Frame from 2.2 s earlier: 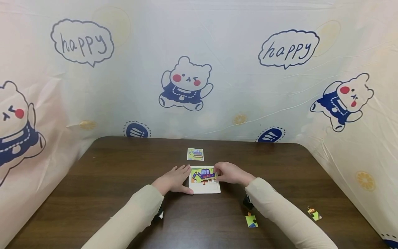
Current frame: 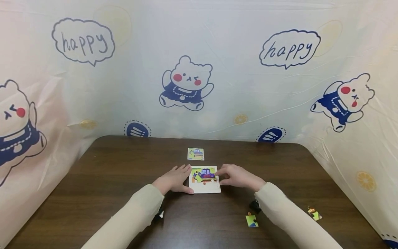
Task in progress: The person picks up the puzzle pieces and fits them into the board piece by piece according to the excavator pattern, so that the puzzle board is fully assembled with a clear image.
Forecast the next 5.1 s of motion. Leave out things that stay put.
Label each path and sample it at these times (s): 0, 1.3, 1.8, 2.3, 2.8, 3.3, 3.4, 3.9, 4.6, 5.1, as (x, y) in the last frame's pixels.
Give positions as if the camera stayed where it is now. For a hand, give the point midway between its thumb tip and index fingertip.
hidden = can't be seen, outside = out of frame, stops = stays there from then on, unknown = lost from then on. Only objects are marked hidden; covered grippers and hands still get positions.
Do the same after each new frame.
green puzzle piece with blue triangle: (252, 221) (252, 221) (248, 216) (227, 193) (204, 186) (197, 186) stops
right hand: (212, 181) (249, 224) (245, 217) (224, 196) (201, 188) (194, 188) (193, 188) (192, 188) (191, 188) (197, 183)

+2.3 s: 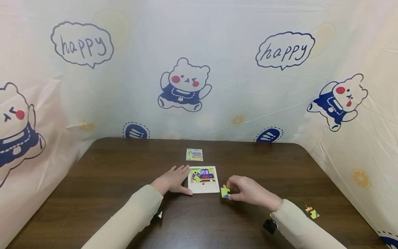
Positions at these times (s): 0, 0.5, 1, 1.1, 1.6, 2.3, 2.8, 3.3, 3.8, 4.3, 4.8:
green puzzle piece with blue triangle: (226, 192) (202, 186) (195, 186) stops
right hand: (223, 195) (199, 188) (193, 188) (192, 188) (191, 188) (190, 188) (196, 183) (226, 181) (257, 196) (272, 216) (275, 218)

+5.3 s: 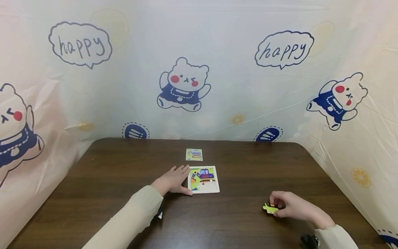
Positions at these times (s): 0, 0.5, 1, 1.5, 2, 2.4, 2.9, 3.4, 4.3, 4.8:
lime green puzzle piece with tabs: (271, 208) (249, 196) (224, 182) (206, 184) (203, 186) stops
right hand: (267, 211) (246, 198) (219, 185) (202, 187) (199, 189) (199, 190) (201, 187) (232, 178) (297, 200) (308, 212)

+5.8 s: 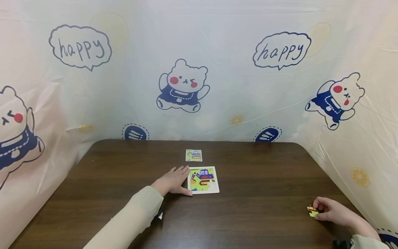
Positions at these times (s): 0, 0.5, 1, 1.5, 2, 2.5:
green puzzle piece with orange stripe: (313, 211) (308, 206) (284, 187) (252, 179) (223, 183) hidden
right hand: (310, 214) (305, 209) (278, 189) (246, 181) (217, 183) unknown

